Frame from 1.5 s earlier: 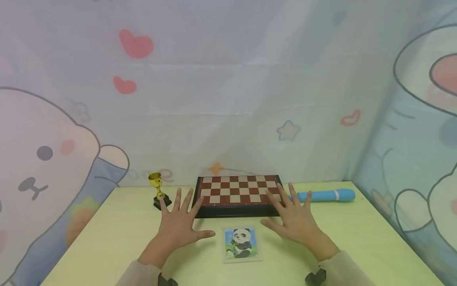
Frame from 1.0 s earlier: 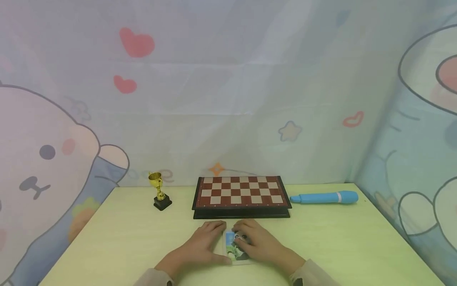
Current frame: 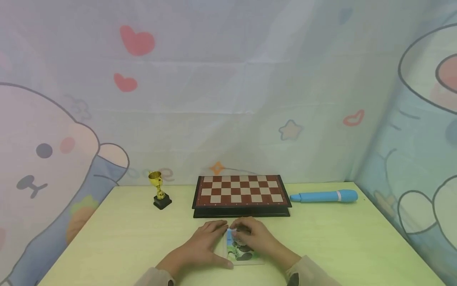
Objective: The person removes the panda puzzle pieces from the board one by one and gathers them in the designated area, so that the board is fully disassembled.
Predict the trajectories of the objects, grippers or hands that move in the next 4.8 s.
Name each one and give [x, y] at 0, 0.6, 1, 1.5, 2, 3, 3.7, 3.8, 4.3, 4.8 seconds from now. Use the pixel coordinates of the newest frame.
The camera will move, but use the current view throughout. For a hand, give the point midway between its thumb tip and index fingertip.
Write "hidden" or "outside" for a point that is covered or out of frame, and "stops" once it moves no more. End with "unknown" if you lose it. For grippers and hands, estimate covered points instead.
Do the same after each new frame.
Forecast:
blue sky corner puzzle piece: [232, 232] [257, 224] [273, 227] stops
panda eyes puzzle piece: [242, 233] [242, 233] [242, 233] [242, 233] [240, 232] [241, 231] [242, 230] [242, 230] [241, 228] [265, 225]
right hand: [230, 226] [252, 218] [268, 219] [239, 228] [232, 228] [233, 226] [235, 228] [235, 228] [234, 227] [257, 220]

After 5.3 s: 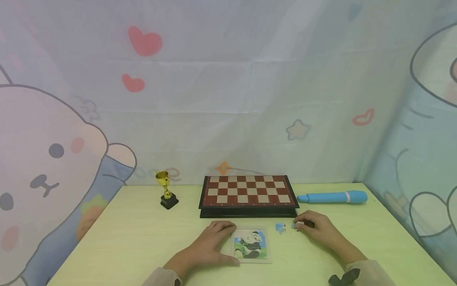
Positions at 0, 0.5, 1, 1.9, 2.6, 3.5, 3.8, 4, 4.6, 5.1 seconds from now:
panda ear and sky corner puzzle piece: [260, 234] [260, 234] [260, 234] [260, 234] [260, 234] [259, 233] [260, 232] [261, 231] [280, 221] [309, 219]
right hand: [289, 219] [287, 220] [283, 218] [249, 231] [252, 228] [254, 228] [254, 226] [254, 226] [272, 218] [299, 214]

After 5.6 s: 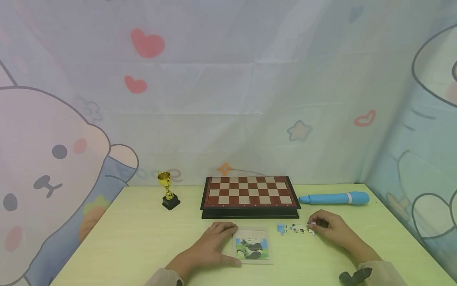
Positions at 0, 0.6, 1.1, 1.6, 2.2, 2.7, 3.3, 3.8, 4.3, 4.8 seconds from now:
right hand: [302, 219] [301, 219] [302, 217] [265, 225] [237, 235] [238, 235] [239, 235] [238, 237] stops

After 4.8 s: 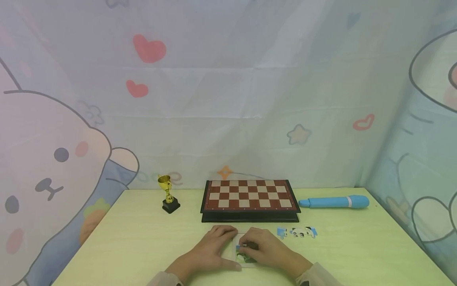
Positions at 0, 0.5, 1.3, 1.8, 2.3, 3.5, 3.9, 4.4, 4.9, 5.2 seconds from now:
sky and bamboo puzzle piece: [241, 247] [242, 246] [283, 240] [282, 244] [283, 244] hidden hidden hidden hidden hidden
right hand: [238, 242] [238, 241] [277, 234] [277, 237] [278, 237] [241, 236] [244, 236] stops

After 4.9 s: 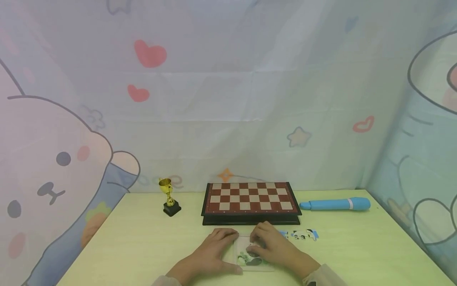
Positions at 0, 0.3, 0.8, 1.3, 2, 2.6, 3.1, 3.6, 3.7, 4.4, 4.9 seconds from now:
panda chin and chest puzzle piece: [253, 246] [254, 246] [254, 246] [253, 244] [278, 236] [302, 241] [302, 242] [301, 244] [301, 245] stops
right hand: [246, 239] [246, 239] [247, 238] [246, 238] [270, 228] [293, 232] [293, 233] [292, 236] stops

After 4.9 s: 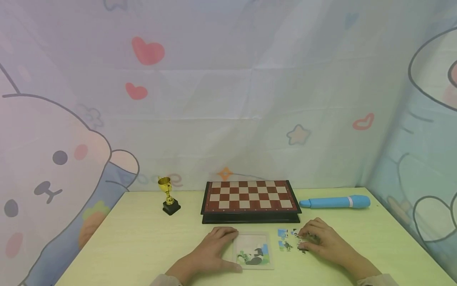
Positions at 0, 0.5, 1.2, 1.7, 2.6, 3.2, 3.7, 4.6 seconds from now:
right hand: [293, 235] [277, 234] [252, 240] stops

